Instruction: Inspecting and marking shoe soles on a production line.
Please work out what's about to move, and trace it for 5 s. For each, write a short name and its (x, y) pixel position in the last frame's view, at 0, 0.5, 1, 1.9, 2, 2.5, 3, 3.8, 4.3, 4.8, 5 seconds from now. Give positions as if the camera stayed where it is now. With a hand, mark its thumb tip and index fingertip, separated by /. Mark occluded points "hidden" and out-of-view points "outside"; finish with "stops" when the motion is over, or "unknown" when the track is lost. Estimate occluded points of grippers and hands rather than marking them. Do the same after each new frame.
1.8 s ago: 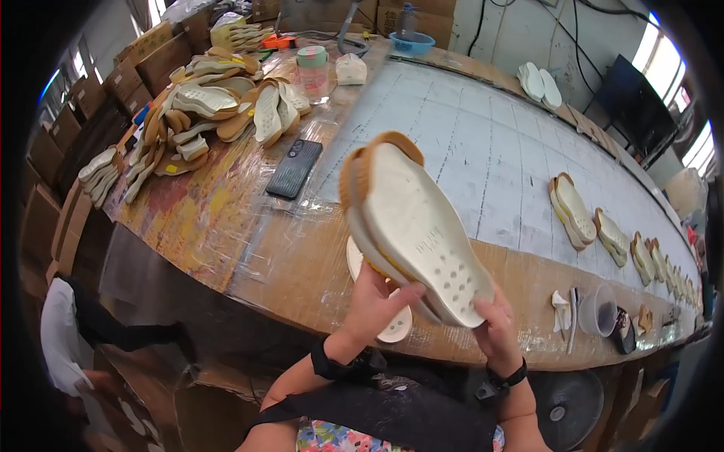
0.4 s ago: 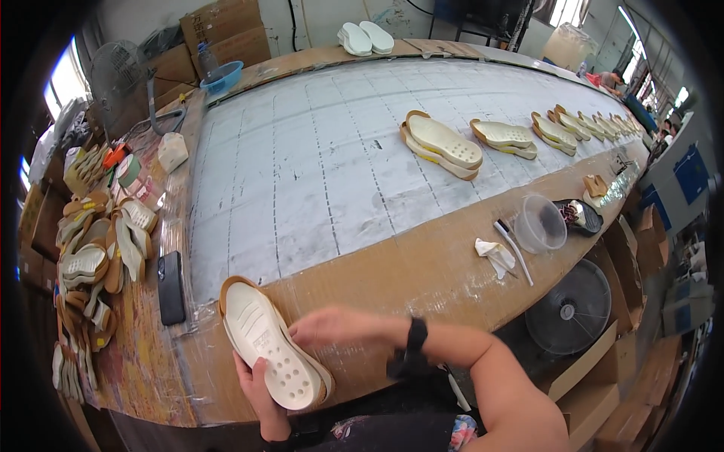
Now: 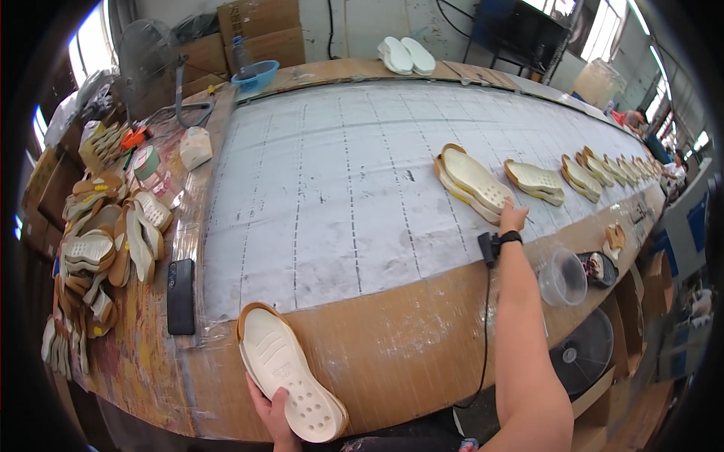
pair of cream and tan shoe soles: (287, 373) (292, 366) (285, 368) (239, 397) (239, 402) (253, 367) (234, 404) (236, 403) (58, 235) (72, 282) (72, 282)
single cream and tan shoe sole: (325, 398) hidden hidden hidden hidden hidden (264, 402) hidden hidden hidden hidden
pair of cream and tan shoe soles: (472, 183) (461, 181) (354, 255) (261, 448) (266, 448) (300, 415) (278, 402) (257, 416) (76, 232) (86, 280) (86, 280)
thin blue-tipped marking pen: hidden hidden hidden (374, 427) (374, 431) (376, 411) (318, 410) hidden hidden hidden hidden
left hand: (280, 391)/(253, 368) (282, 386)/(252, 364) (278, 389)/(230, 364) (229, 405)/(252, 372) (227, 409)/(254, 377) (234, 394)/(244, 367) (226, 416)/(241, 402) (202, 435)/(212, 395) outside/(218, 446) outside outside
right hand: (515, 196)/(526, 203) (476, 195)/(477, 192) (410, 273)/(388, 261) outside/(319, 434) outside/(325, 429) (351, 425)/(335, 393) (296, 431)/(287, 386) (270, 387)/(268, 384) (84, 205)/(91, 212) (214, 308)/(218, 302) (273, 288)/(274, 284)

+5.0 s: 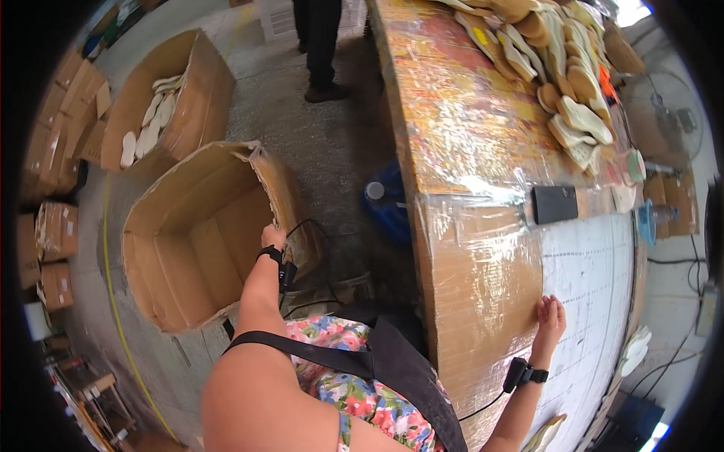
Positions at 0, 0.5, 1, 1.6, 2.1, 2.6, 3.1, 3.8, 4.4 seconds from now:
thin blue-tipped marking pen: hidden hidden (531, 322) (511, 347) (504, 344) (516, 347) (515, 347) (526, 368) (509, 360)
large empty open cardboard box: (209, 237) (241, 235) (434, 379) stops
left hand: (286, 230)/(279, 227) (329, 219)/(320, 211) (425, 258)/(436, 244) (541, 290)/(543, 289) (521, 309)/(522, 309) (530, 305)/(532, 305) (529, 305)/(531, 305) (532, 309)/(534, 310) (527, 319)/(527, 317)
right hand: (556, 302)/(551, 295) (545, 306)/(545, 299) (542, 313)/(543, 306) (522, 334)/(522, 329) (515, 337)/(517, 328) (524, 337)/(525, 329) (518, 339)/(522, 330) (525, 358)/(541, 356) (513, 349)/(522, 342)

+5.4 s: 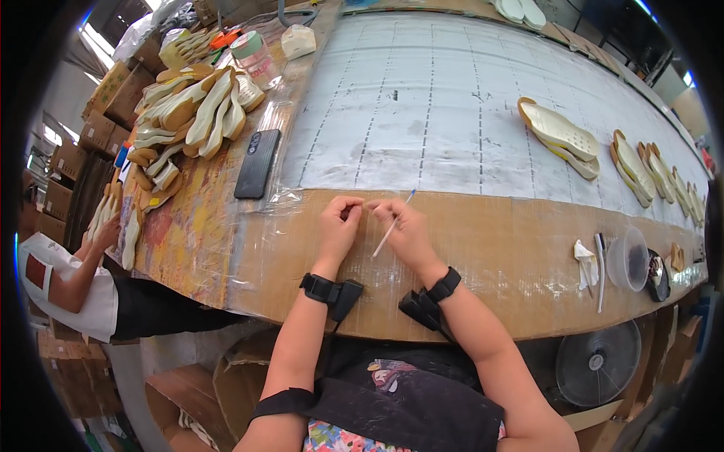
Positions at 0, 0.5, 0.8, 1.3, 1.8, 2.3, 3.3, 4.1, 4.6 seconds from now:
pair of cream and tan shoe soles: (559, 137) (559, 137) (559, 137) (559, 137) (559, 137) (559, 137) (559, 137) (550, 139) (535, 138)
thin blue-tipped marking pen: (394, 224) (507, 189) (500, 191) (498, 190) (503, 190) (506, 191) (497, 173) hidden hidden
left hand: (360, 206)/(362, 202) (356, 206)/(359, 203) (357, 206)/(360, 202) (356, 207)/(360, 203) (358, 208)/(361, 204) (364, 207)/(368, 204) (379, 210)/(382, 206) (394, 216)/(397, 215) (416, 216)/(418, 211)
right hand: (378, 213)/(377, 213) (498, 168)/(494, 173) (485, 171)/(486, 174) (485, 174)/(485, 175) (490, 174)/(488, 176) (497, 175)/(494, 173) (498, 157)/(494, 156) (585, 150)/(586, 153) (542, 165)/(532, 156)

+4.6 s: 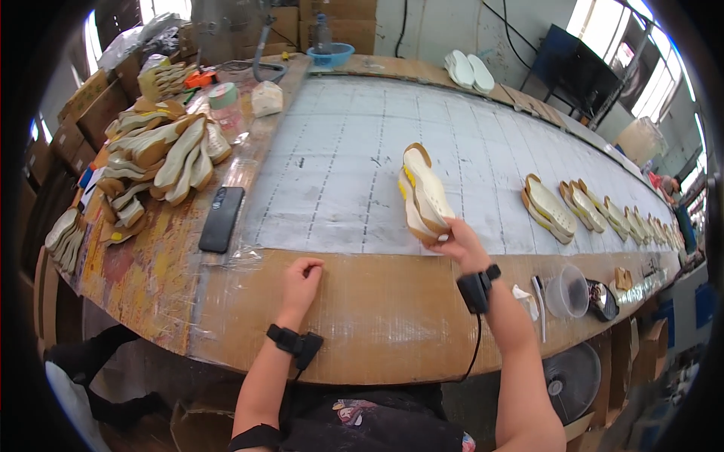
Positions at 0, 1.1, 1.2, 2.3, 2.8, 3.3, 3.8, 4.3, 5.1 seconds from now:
pair of cream and tan shoe soles: (424, 194) (350, 279) (357, 285) (361, 289) (319, 314) (322, 302) (304, 306) (320, 308) (349, 305)
pair of cream and tan shoe soles: (547, 208) (547, 208) (547, 208) (547, 208) (547, 208) (547, 208) (533, 209) (517, 204) (375, 285)
thin blue-tipped marking pen: hidden hidden hidden (445, 356) (411, 398) hidden hidden hidden hidden
left hand: (322, 266)/(324, 262) (369, 354)/(334, 303) (370, 356)/(338, 306) (349, 338)/(321, 280) (314, 313)/(344, 292) (290, 292)/(282, 277) (271, 300)/(264, 287) (292, 300)/(283, 285) (318, 306)/(308, 260)
right hand: (440, 217)/(434, 211) (409, 338)/(388, 323) (409, 342)/(389, 326) (414, 350)/(420, 308) (364, 403)/(377, 366) (545, 214)/(545, 213) (569, 222)/(570, 225) (534, 221)/(536, 218) (440, 343)/(409, 312)

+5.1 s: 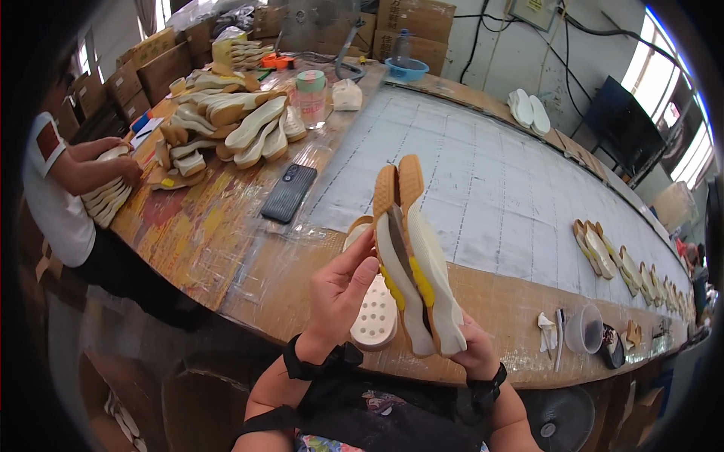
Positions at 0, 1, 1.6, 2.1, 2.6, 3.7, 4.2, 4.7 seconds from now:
pair of cream and tan shoe soles: (371, 294) (371, 294) (371, 294) (371, 294) (371, 294) (267, 310) (248, 312) (358, 302)
pair of cream and tan shoe soles: (415, 260) (411, 278) (395, 241) (338, 271) (328, 274) (308, 302) (309, 305) (389, 309)
thin blue-tipped marking pen: hidden hidden hidden (419, 371) (430, 357) (394, 348) (411, 365) hidden
left hand: (373, 261)/(371, 227) (376, 286)/(370, 252) (388, 272)/(357, 233) (331, 272)/(357, 245) (324, 273)/(354, 250) (306, 325)/(326, 317) (304, 320)/(325, 313) (341, 323)/(347, 300)
right hand: (453, 324)/(431, 298) (436, 343)/(426, 313) (430, 310)/(433, 270) (376, 403)/(394, 338) (401, 381)/(394, 324) (358, 363)/(366, 309) (379, 386)/(383, 323) (378, 338)/(358, 332)

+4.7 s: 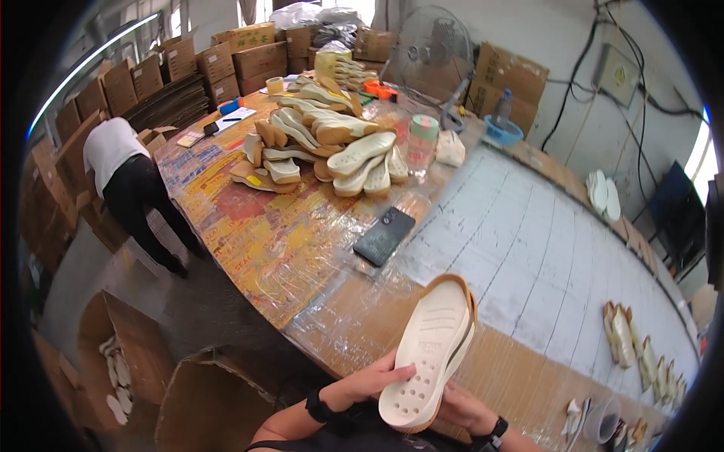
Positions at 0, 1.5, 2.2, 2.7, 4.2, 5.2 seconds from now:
pair of cream and tan shoe soles: (430, 353) (362, 108) stops
pair of cream and tan shoe soles: (450, 364) (382, 135) stops
thin blue-tipped marking pen: hidden (530, 337) (517, 334) (520, 330) (518, 366) hidden
left hand: (414, 369)/(420, 349) (376, 345)/(377, 342) (371, 340)/(371, 334) (376, 343)/(374, 336) (407, 374)/(401, 365) (417, 379)/(419, 371)
right hand: (439, 389)/(417, 377) (530, 328)/(531, 325) (520, 327)/(519, 324) (523, 323)/(523, 320) (511, 364)/(526, 348) outside

